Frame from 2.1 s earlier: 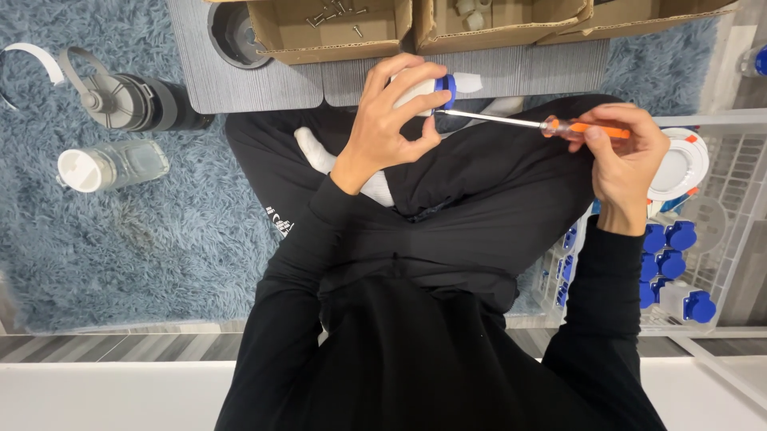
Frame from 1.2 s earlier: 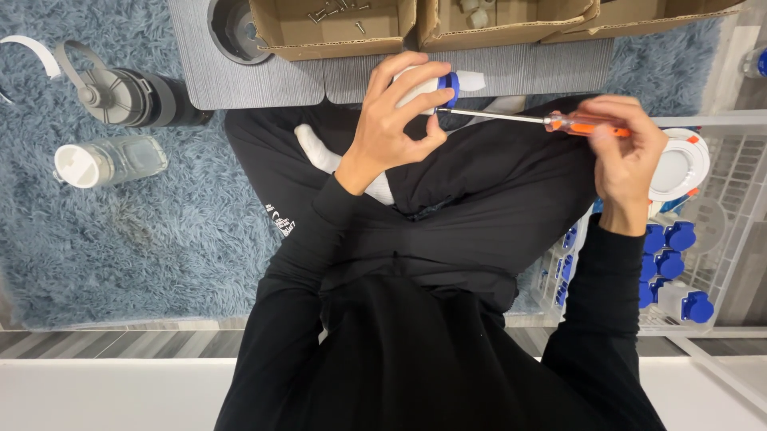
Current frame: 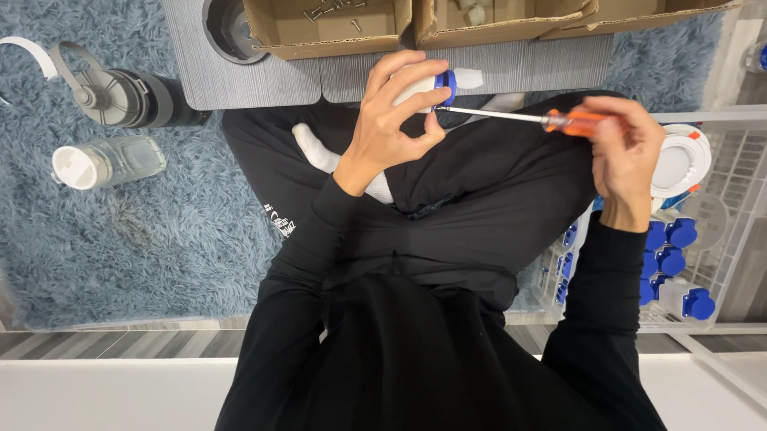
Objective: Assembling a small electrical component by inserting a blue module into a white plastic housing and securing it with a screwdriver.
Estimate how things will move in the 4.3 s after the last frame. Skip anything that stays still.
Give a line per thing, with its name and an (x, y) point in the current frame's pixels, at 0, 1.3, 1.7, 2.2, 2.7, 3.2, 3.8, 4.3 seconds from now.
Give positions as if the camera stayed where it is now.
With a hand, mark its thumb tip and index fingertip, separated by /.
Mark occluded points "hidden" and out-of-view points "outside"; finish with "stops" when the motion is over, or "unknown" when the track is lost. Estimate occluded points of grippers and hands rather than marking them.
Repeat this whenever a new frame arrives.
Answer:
orange-handled screwdriver: (552, 120) (555, 122) (560, 127) (565, 125) (572, 119) (576, 104) (572, 117) (563, 120)
small metal screw: (436, 108) (438, 107) (450, 121) (460, 113) hidden hidden hidden hidden
left hand: (432, 112)/(446, 96) (436, 114)/(447, 97) (444, 112)/(443, 99) (452, 112)/(453, 111) (358, 19)/(366, 13) (450, 117)/(434, 52) (438, 104)/(442, 79) (443, 111)/(443, 94)
right hand: (605, 116)/(592, 102) (596, 126)/(598, 119) (591, 140)/(603, 131) (599, 137)/(607, 130) (605, 133)/(611, 125) (616, 127)/(620, 109) (630, 120)/(626, 112) (622, 122)/(622, 113)

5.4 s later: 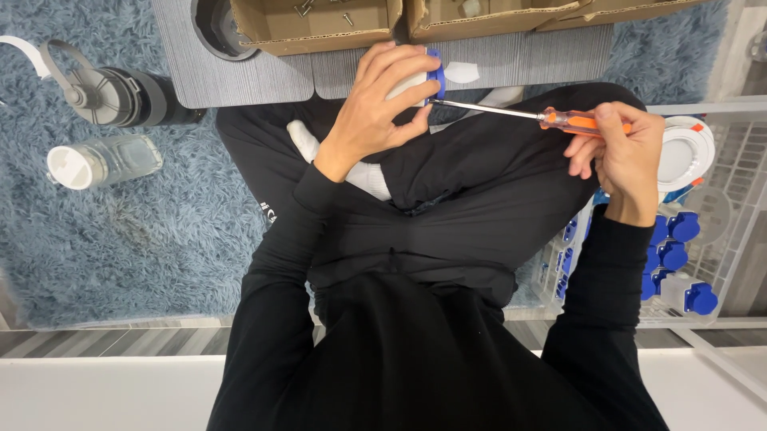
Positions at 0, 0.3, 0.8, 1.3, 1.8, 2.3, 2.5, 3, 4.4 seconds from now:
orange-handled screwdriver: (549, 117) (545, 114) (543, 119) (547, 114) (544, 117) (543, 118) (545, 118) (549, 125) (449, 143)
left hand: (430, 102)/(437, 88) (430, 104)/(437, 90) (429, 106)/(436, 91) (428, 110)/(434, 93) (425, 108)/(431, 95) (425, 107)/(431, 95) (427, 108)/(429, 96) (438, 116)/(439, 84) (431, 101)/(441, 69)
right hand: (602, 104)/(583, 119) (578, 127)/(588, 107) (595, 103)/(581, 107) (576, 131)/(607, 104) (582, 110)/(591, 103) (594, 100)/(581, 99) (586, 112)/(585, 105) (596, 120)/(589, 112) (453, 166)/(451, 154)

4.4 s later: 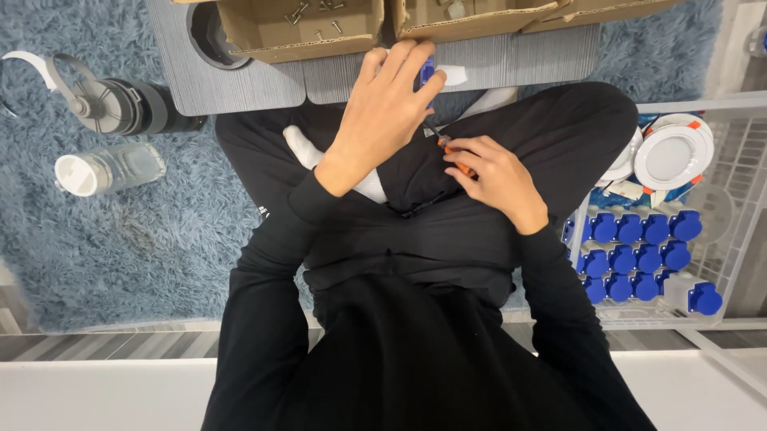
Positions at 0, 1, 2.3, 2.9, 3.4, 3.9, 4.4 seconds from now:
orange-handled screwdriver: (446, 145) hidden (441, 147) (444, 137) (476, 152) (485, 179) (485, 183)
blue socket module with hinged lid: (425, 73) (450, 167) (381, 166) (370, 149) (355, 139) (361, 142) (375, 150)
left hand: (427, 104)/(436, 73) (462, 201)/(459, 155) (389, 192)/(369, 145) (342, 157)/(365, 125) (319, 130)/(351, 110) (336, 123)/(365, 118) (365, 128)/(383, 133)
right hand: (451, 168)/(448, 156) (470, 155)/(462, 142) (692, 15)/outside (447, 153)/(447, 139) (484, 167)/(473, 139) (494, 187)/(499, 174) (502, 178)/(507, 173)

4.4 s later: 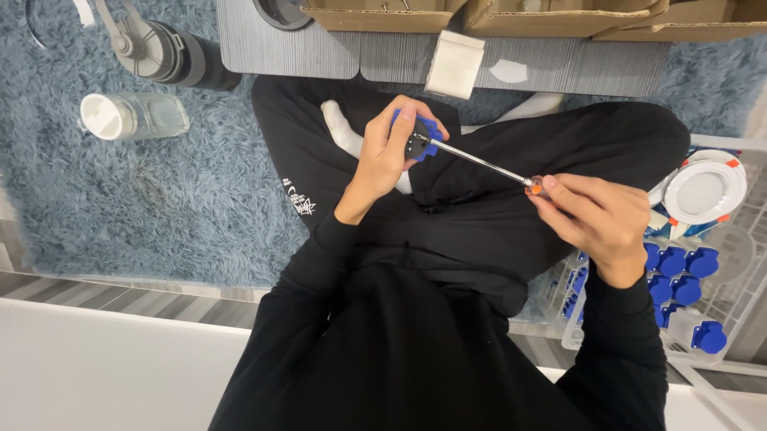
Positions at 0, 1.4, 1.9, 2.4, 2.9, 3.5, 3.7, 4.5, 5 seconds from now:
orange-handled screwdriver: (531, 184) (534, 189) (518, 192) (512, 191) (504, 195) (495, 199) (504, 190) (427, 142) (427, 142)
blue socket module with hinged lid: (418, 135) (427, 134) (419, 135) (412, 127) (413, 129) (396, 126) (377, 127) (409, 156) (451, 164)
left hand: (413, 111)/(430, 119) (423, 110)/(440, 122) (407, 106)/(435, 119) (393, 99)/(424, 109) (393, 99)/(421, 112) (384, 105)/(403, 104) (353, 101)/(382, 103) (430, 149)/(433, 137) (457, 172)/(475, 146)
right hand: (542, 182)/(550, 178) (549, 187)/(557, 187) (527, 198)/(536, 195) (524, 194)/(532, 192) (517, 193)/(524, 193) (502, 205)/(513, 195) (513, 196)/(521, 183) (444, 182)/(452, 165) (436, 185)/(473, 141)

